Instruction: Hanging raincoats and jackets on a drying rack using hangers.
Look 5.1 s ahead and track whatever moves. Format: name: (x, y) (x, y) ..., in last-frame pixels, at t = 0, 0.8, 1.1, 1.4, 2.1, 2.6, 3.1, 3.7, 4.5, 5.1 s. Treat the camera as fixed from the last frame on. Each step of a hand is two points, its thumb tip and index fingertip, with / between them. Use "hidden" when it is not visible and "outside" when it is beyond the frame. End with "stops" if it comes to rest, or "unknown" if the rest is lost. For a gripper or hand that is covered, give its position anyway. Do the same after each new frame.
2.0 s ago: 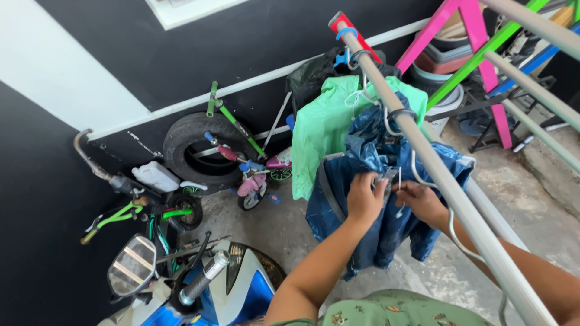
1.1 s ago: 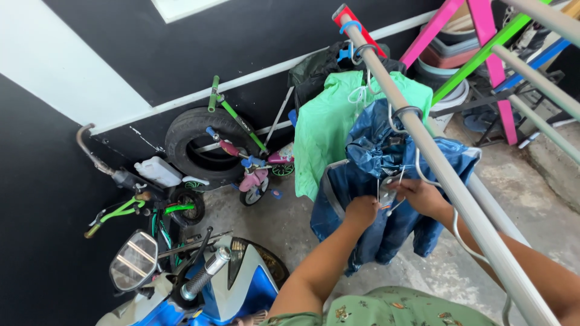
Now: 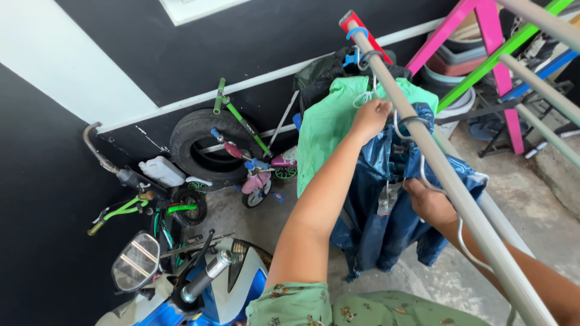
blue raincoat on hanger: (394, 199) (392, 206) (392, 207) (391, 202) (392, 203) (392, 211) stops
left hand: (389, 105)/(387, 108) (395, 176)/(381, 170) (389, 184)/(384, 183) (382, 203)/(381, 203) (376, 146)/(365, 140) (384, 123)/(384, 123) (386, 129)/(380, 135) (403, 164)/(395, 156) (413, 156)/(410, 150) (406, 196)/(401, 195)
right hand: (409, 190)/(407, 187) (413, 196)/(400, 191) (398, 197)/(396, 194) (393, 197)/(391, 194) (391, 208)/(388, 204) (390, 213)/(390, 211) (407, 201)/(406, 206) (401, 213)/(394, 209) (397, 209)/(396, 211) (399, 214)/(397, 208)

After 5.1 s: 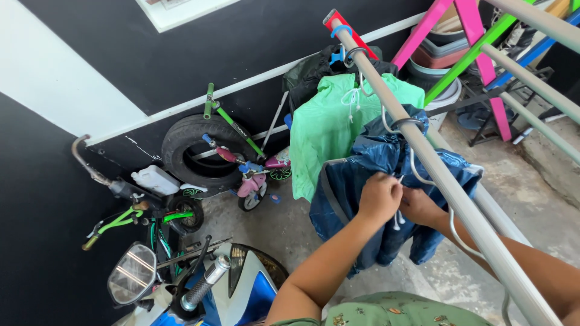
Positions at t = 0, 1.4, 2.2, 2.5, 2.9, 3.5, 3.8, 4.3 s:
left hand: (400, 184)/(396, 183) (393, 183)/(392, 193) (406, 192)/(400, 193) (405, 199)/(401, 202) (390, 196)/(388, 192) (367, 179)/(366, 179) (382, 187)/(388, 185) (402, 188)/(407, 182)
right hand: (395, 203)/(393, 197) (401, 197)/(400, 188) (407, 203)/(404, 207) (401, 210)/(397, 201) (417, 205)/(418, 207) (440, 196)/(435, 189) (420, 191)/(410, 186) (407, 186)/(405, 178)

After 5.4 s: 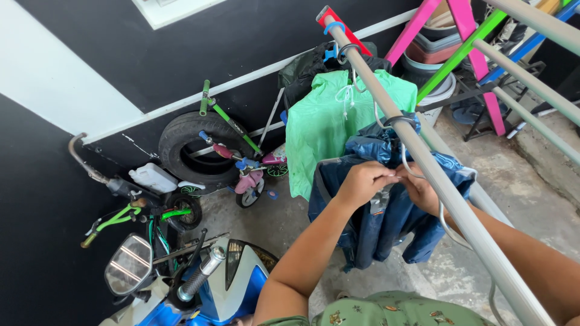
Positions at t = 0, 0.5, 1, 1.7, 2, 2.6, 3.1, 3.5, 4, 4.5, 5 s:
blue raincoat on hanger: (385, 199) (384, 200) (385, 200) (385, 201) (386, 201) (386, 197) (383, 187) (378, 172) (383, 163) (380, 177) (367, 180)
left hand: (395, 177)/(391, 172) (392, 172)/(393, 171) (381, 169)/(377, 169) (380, 168)/(382, 172) (382, 169)/(382, 176) (362, 165)/(359, 160) (344, 152)/(341, 148) (333, 134)/(331, 129) (331, 153)/(316, 149) (289, 162)/(288, 158) (254, 175)/(251, 171)
right hand: (400, 180)/(397, 176) (394, 186)/(399, 171) (412, 186)/(417, 182) (420, 184)/(418, 174) (417, 167)/(415, 171) (447, 166)/(449, 154) (437, 143)/(432, 136) (419, 118)/(419, 112) (460, 134)/(462, 113) (475, 156)/(480, 149) (463, 146)/(467, 141)

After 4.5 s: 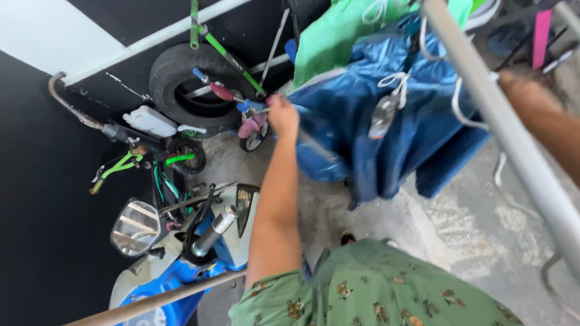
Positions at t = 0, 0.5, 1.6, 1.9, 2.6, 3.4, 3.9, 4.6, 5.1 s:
blue raincoat on hanger: (385, 118) (371, 122) (375, 128) (382, 128) outside outside (560, 53) (523, 82) (523, 82)
green raincoat on hanger: (333, 41) (333, 41) (333, 41) (333, 41) (333, 41) (333, 41) (333, 41) (290, 101) (298, 89)
left hand: (284, 101)/(282, 96) (246, 117)/(242, 113) (341, 61)/(338, 51) (362, 44)/(361, 35) (403, 53)/(383, 17) (380, 47)/(375, 42) (344, 129)/(333, 115) (315, 7)/outside (338, 16)/(319, 17)
right hand: (496, 92)/(504, 83) (486, 81)/(491, 73) (443, 62)/(445, 54) (459, 76)/(465, 76) outside outside outside outside (424, 76)/(465, 53)

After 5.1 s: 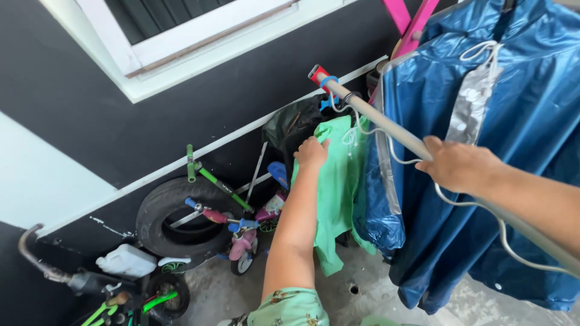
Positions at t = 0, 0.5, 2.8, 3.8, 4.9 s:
green raincoat on hanger: (335, 186) (345, 177) (380, 125) (388, 138) (429, 79)
left hand: (329, 141)/(314, 143) (346, 129)/(336, 134) (362, 129)/(354, 127) (362, 116)/(357, 117) (451, 36)/(426, 41)
right hand: (414, 166)/(432, 150) (420, 163)/(433, 150) (489, 78)/(498, 67) (435, 92)/(431, 88) outside

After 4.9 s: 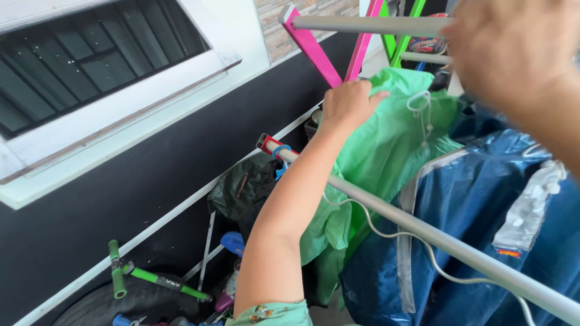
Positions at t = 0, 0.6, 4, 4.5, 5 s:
green raincoat on hanger: (385, 149) (379, 140) (363, 158) (411, 145) (424, 157)
black jacket on blue hanger: (261, 195) (261, 195) (284, 231) (289, 220) (305, 211)
left hand: (386, 94)/(363, 98) (365, 87)/(340, 95) (277, 166)/(263, 176) (283, 166)/(270, 175) (293, 158)/(281, 167)
right hand: (453, 32)/(472, 25) (484, 25)/(503, 34) (349, 103)/(350, 75) (469, 68)/(475, 67) (442, 100)/(447, 92)

